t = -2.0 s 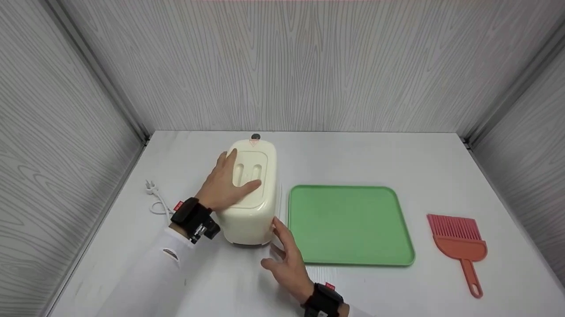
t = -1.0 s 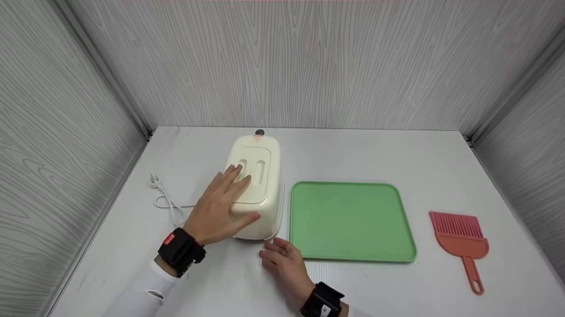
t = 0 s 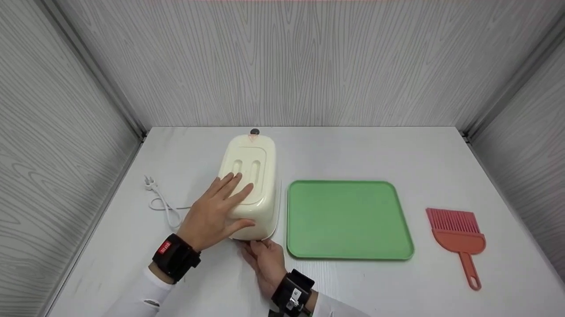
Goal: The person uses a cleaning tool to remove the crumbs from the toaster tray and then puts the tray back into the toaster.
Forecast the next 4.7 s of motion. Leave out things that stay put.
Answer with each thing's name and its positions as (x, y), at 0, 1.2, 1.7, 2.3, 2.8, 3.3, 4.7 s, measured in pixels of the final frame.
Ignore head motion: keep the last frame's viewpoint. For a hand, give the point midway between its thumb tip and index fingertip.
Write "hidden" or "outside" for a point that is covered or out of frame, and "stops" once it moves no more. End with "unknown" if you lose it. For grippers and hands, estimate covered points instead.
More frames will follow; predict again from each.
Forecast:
metal crumb tray with grey handle: hidden (240, 242) (241, 243) (245, 248) (244, 251) (244, 252) (240, 258)
right hand: (246, 233) (244, 236) (244, 238) (244, 249) (245, 255) (251, 248) (246, 254)

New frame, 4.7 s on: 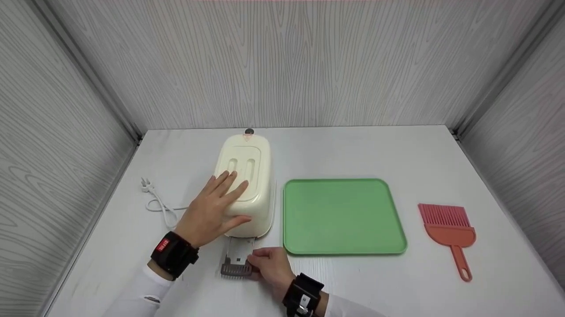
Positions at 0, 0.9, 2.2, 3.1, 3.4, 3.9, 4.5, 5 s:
metal crumb tray with grey handle: (237, 256) (237, 264) (240, 275) (266, 273) (277, 268) (298, 257) (313, 244) (326, 236)
left hand: (246, 196) (246, 197) (246, 197) (246, 196) (246, 196) (246, 196) (248, 193) (265, 208)
right hand: (243, 252) (243, 267) (247, 294) (274, 290) (286, 286) (303, 275) (320, 258) (333, 251)

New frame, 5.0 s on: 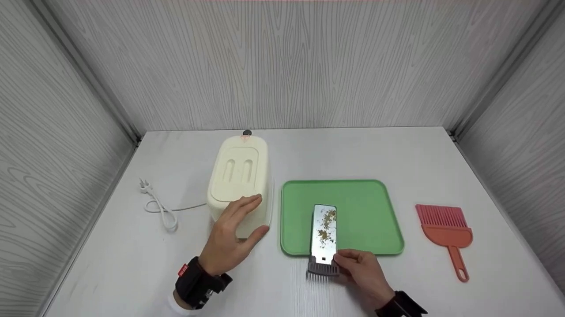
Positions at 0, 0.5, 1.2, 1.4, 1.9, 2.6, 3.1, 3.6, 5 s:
metal crumb tray with grey handle: (324, 237) (327, 231) (325, 223) (324, 221) (321, 220) (317, 221) (312, 220) stops
left hand: (262, 209) (278, 225) (302, 236) (308, 239) (310, 241) (305, 239) (300, 238) stops
right hand: (331, 252) (334, 245) (330, 238) (329, 236) (326, 236) (345, 227) (397, 214) (443, 225) (456, 241)

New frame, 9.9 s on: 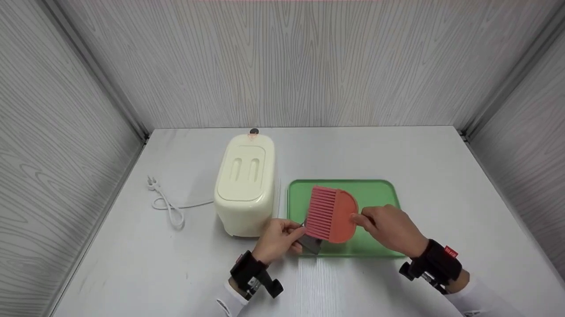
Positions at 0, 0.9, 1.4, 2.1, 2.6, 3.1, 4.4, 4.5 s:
metal crumb tray with grey handle: (309, 241) (313, 221) (316, 221) (309, 236) (314, 221) stops
red hand brush: (336, 216) (351, 209) (357, 188) (339, 209) (350, 205) (363, 192) stops
right hand: (355, 221) (372, 215) (378, 199) (357, 213) (368, 209) (381, 198) stops

